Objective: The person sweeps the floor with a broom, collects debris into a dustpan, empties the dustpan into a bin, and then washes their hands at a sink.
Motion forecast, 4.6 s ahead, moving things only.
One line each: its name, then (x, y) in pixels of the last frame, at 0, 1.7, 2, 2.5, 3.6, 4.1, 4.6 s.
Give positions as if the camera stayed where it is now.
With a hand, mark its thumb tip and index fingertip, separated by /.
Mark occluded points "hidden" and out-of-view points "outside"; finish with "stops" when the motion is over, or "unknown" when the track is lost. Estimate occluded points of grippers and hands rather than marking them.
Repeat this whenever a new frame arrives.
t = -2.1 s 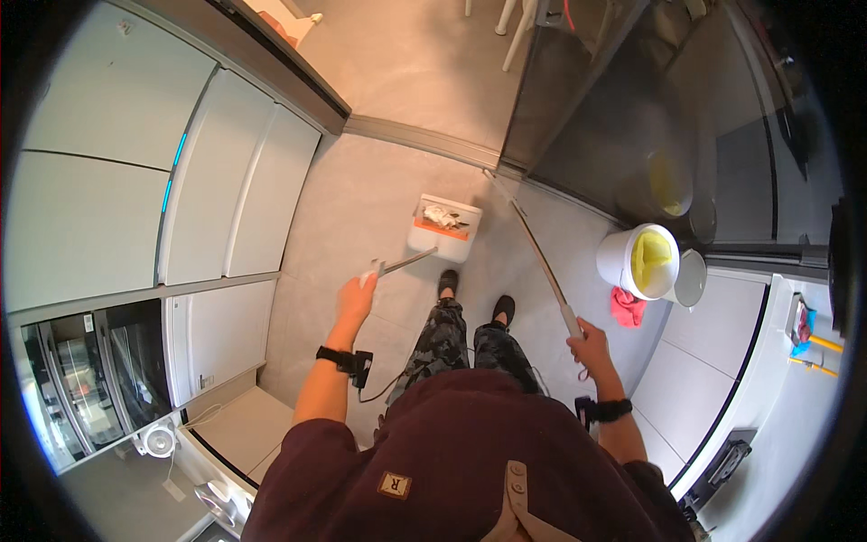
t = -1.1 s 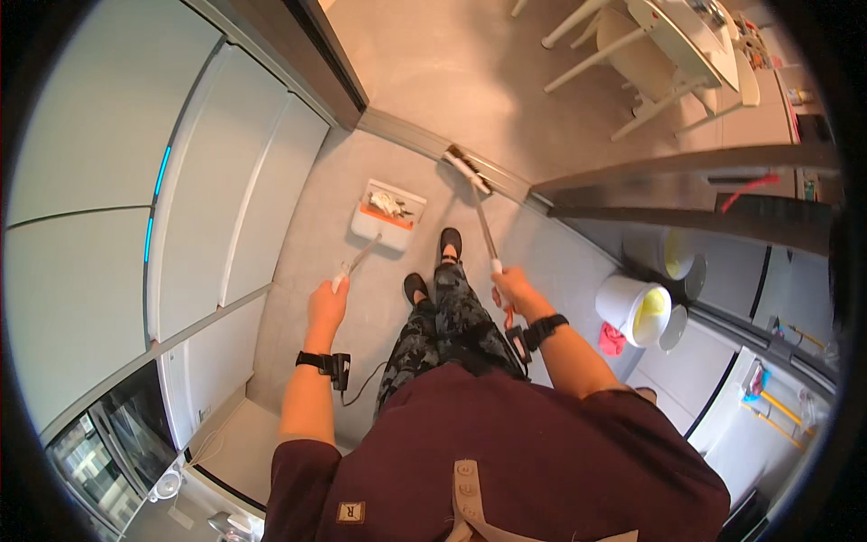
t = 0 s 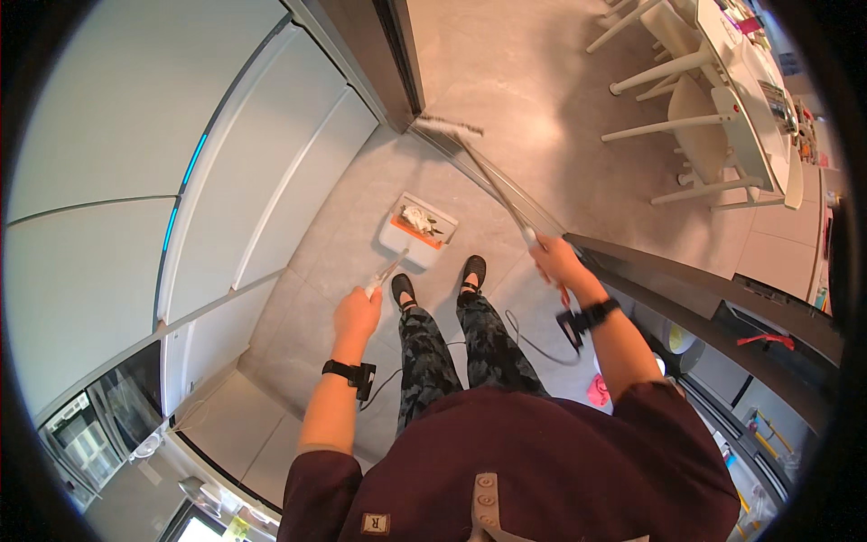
long-handled broom: (490, 182) (506, 282) (465, 213) (448, 234) (505, 323) (463, 336) (453, 384)
white long-handled dustpan with orange comb: (416, 234) (421, 241) (393, 243) (327, 270) (373, 280) (401, 280) (382, 287)
left hand: (378, 290)/(364, 301) (361, 290)/(346, 300) (317, 322)/(308, 331) (298, 377)/(291, 387) (294, 344)/(280, 344) (329, 290)/(312, 284) (311, 285)/(297, 275)
right hand: (534, 250)/(536, 254) (530, 354)/(525, 348) (505, 285)/(506, 283) (511, 305)/(512, 298) (518, 405)/(517, 398) (455, 395)/(452, 396) (428, 455)/(428, 446)

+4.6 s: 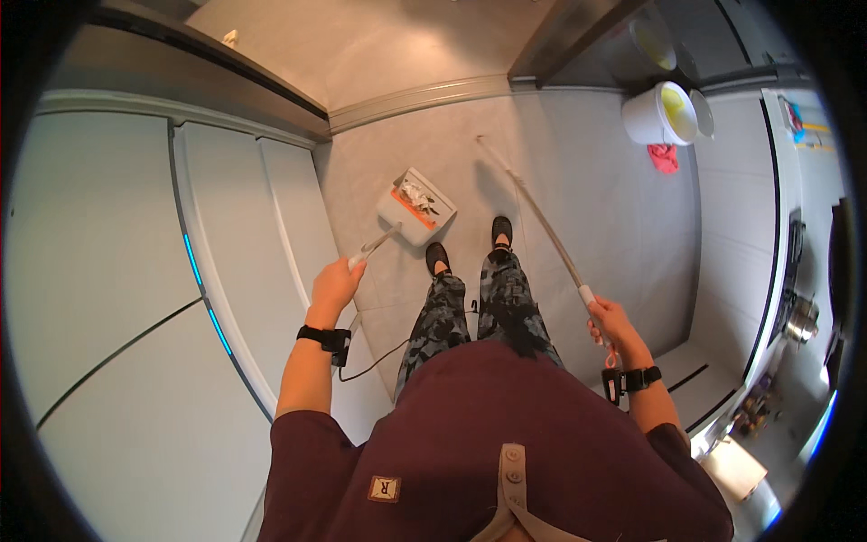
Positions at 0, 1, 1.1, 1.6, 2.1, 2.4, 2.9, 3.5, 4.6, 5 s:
long-handled broom: (545, 226) (517, 190) (491, 214) (499, 210) (439, 203) (466, 210) (505, 186) (450, 253) (468, 107) (491, 75)
white long-handled dustpan with orange comb: (415, 211) (397, 215) (392, 216) (384, 219) (368, 220) (370, 217) (376, 253) (380, 273) (376, 117) (355, 115)
left hand: (363, 264)/(348, 272) (338, 273)/(324, 284) (339, 271)/(327, 282) (336, 279)/(328, 291) (340, 280)/(335, 295) (334, 293)/(329, 308) (356, 353)/(350, 368) (360, 360)/(355, 370) (330, 184)/(324, 207) (316, 173)/(313, 196)
right hand: (591, 303)/(584, 299) (528, 244)/(526, 250) (510, 265)/(513, 271) (563, 279)/(556, 274) (489, 241)/(491, 242) (545, 245)/(540, 242) (551, 223)/(554, 227) (535, 284)/(532, 286) (508, 156)/(512, 162) (544, 121)/(544, 130)

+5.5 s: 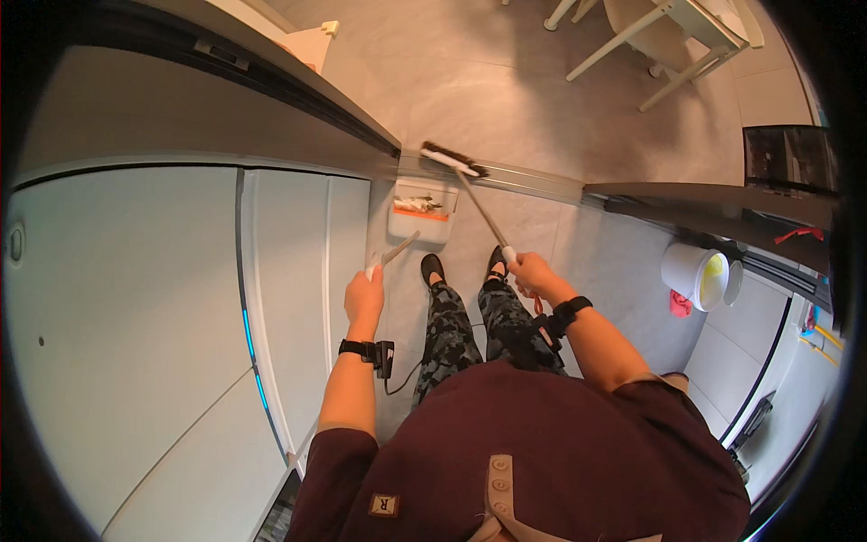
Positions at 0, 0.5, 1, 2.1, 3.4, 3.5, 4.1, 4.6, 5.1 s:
long-handled broom: (481, 210) (499, 219) (480, 219) (516, 290) (661, 438) (666, 446) (731, 402) (740, 364) (734, 367)
white long-handled dustpan with orange comb: (420, 217) (416, 218) (433, 215) (451, 238) (651, 304) (670, 323) (699, 295) (695, 291) (688, 283)
left hand: (379, 268)/(371, 283) (381, 264)/(372, 280) (381, 264)/(371, 277) (361, 237)/(378, 269) (588, 285)/(589, 300) (639, 295)/(620, 313) (683, 290)/(669, 296) (682, 295)/(667, 303) (669, 297)/(664, 312)
right hand: (512, 265)/(514, 271) (566, 283)/(562, 284) (516, 267)/(521, 270) (540, 350)/(540, 346) (605, 472)/(601, 470) (611, 478)/(607, 476) (673, 479)/(681, 472) (712, 434)/(717, 428) (716, 445)/(720, 435)

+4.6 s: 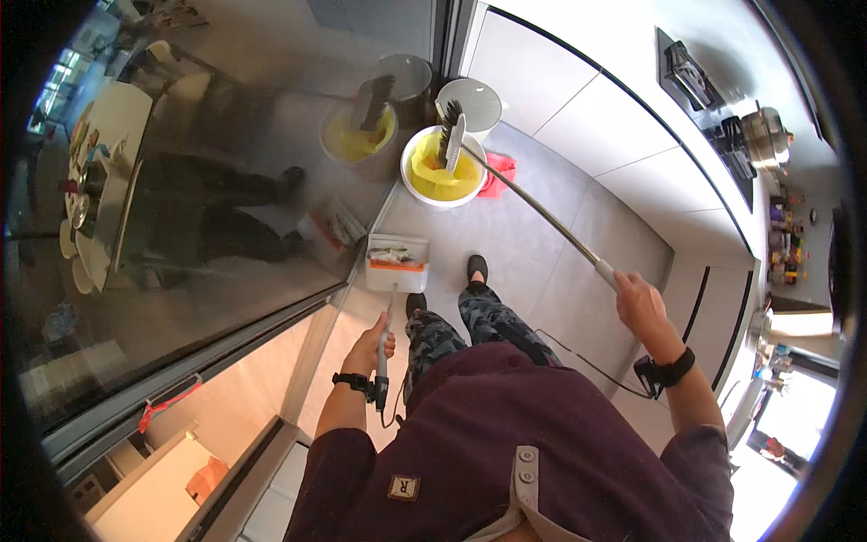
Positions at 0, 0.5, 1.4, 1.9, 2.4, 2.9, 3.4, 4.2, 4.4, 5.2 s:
long-handled broom: (528, 201) (530, 214) (555, 201) (596, 195) (615, 223) (570, 142) (537, 82) (491, 73) stops
white long-handled dustpan with orange comb: (397, 267) (397, 260) (406, 220) (456, 157) (441, 202) (427, 227) (431, 203) (408, 229) (403, 233) (405, 241)
small white scrap: hidden hidden hidden hidden (479, 89) (479, 89) (479, 89) (479, 89) (481, 94) (435, 155)
left hand: (381, 312)/(387, 331) (397, 306)/(413, 314) (413, 455)/(408, 442) (416, 409)/(409, 395) (417, 438)/(414, 427) (465, 444)/(460, 440) (523, 409)/(516, 410) (486, 306)/(484, 314) (476, 299)/(475, 307) (472, 321)/(472, 329)
right hand: (625, 293)/(622, 278) (653, 284)/(643, 267) (669, 277)/(661, 257) (681, 305)/(679, 280) (677, 319)/(673, 304) (625, 133)/(628, 134) (556, 14)/(559, 24) (476, 111)/(475, 103) (477, 109)/(480, 100) (437, 168)/(436, 165)

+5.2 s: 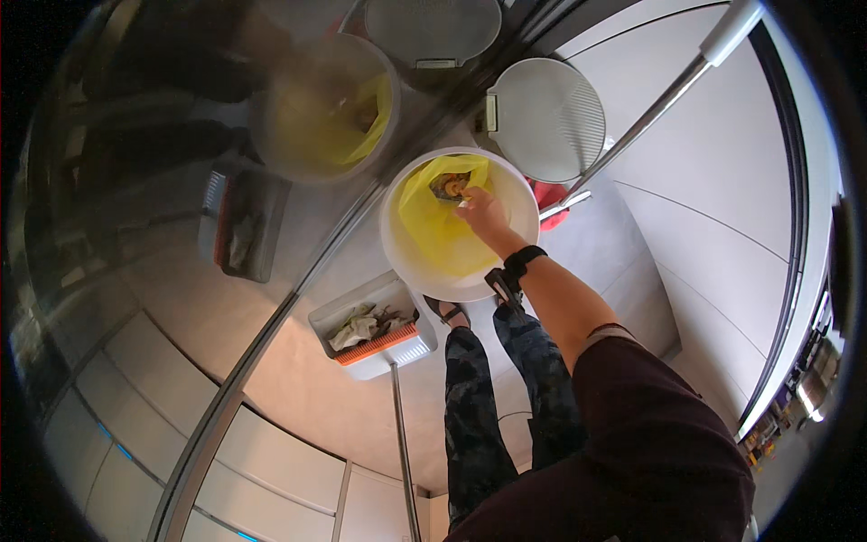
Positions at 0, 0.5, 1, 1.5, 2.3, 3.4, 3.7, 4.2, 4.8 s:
white long-handled dustpan with orange comb: (374, 332) (367, 328) (369, 335) (354, 398) (405, 416) (468, 401) (466, 398) (425, 373) (419, 370)
yellow plastic bag: (444, 210) (446, 210) (445, 230) (438, 299) (504, 329) (451, 260) (431, 268) (456, 267) (488, 256)
left hand: (413, 522)/(413, 514) (414, 513)/(414, 506) outside/(427, 536) outside outside outside outside outside outside
right hand: (462, 206)/(462, 196) (474, 188)/(487, 186) (483, 198)/(487, 201) (482, 256)/(474, 250) (542, 254)/(527, 253) (489, 224)/(490, 215) (477, 261)/(470, 248) (545, 297)/(529, 275) (534, 229)/(530, 228)

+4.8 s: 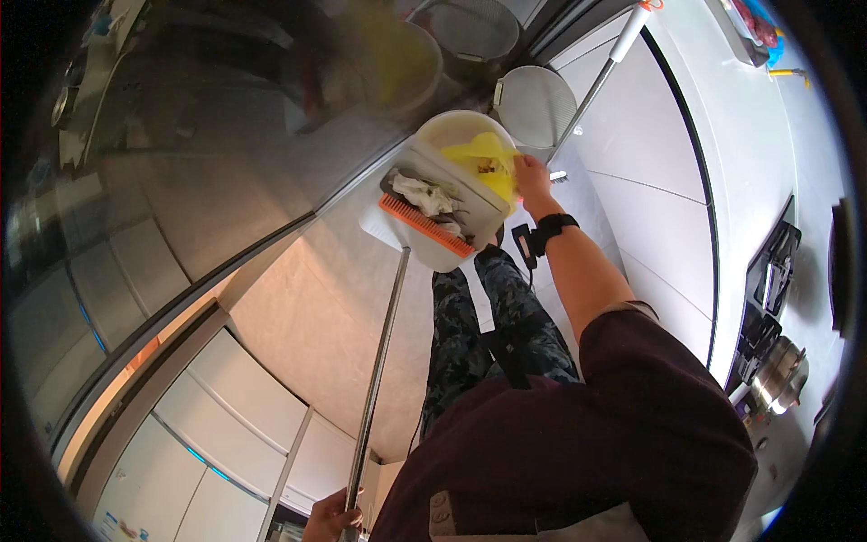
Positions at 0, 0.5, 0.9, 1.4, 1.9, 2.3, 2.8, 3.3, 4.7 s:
white long-handled dustpan with orange comb: (432, 210) (462, 219) (439, 196) (444, 190) (451, 184) (453, 192) (443, 206) (475, 195) (709, 223)
yellow plastic bag: (485, 163) (461, 156) (477, 156) (496, 160) (480, 130) (460, 128) (472, 169) (477, 155) (527, 165)
left hand: (360, 509)/(356, 488) (362, 487)/(364, 469) (363, 463)/(369, 445) (359, 474)/(363, 453) (345, 484)/(345, 457) (332, 482)/(338, 463) (337, 460)/(342, 442) (304, 364)/(329, 341) unknown
right hand: (516, 157)/(514, 161) (485, 196)/(479, 190) (536, 216)/(536, 201) (531, 192)/(531, 187) (497, 141)/(504, 150) (476, 161)/(475, 150) (467, 228)/(462, 216) (496, 196)/(499, 196) (545, 194)/(545, 191)

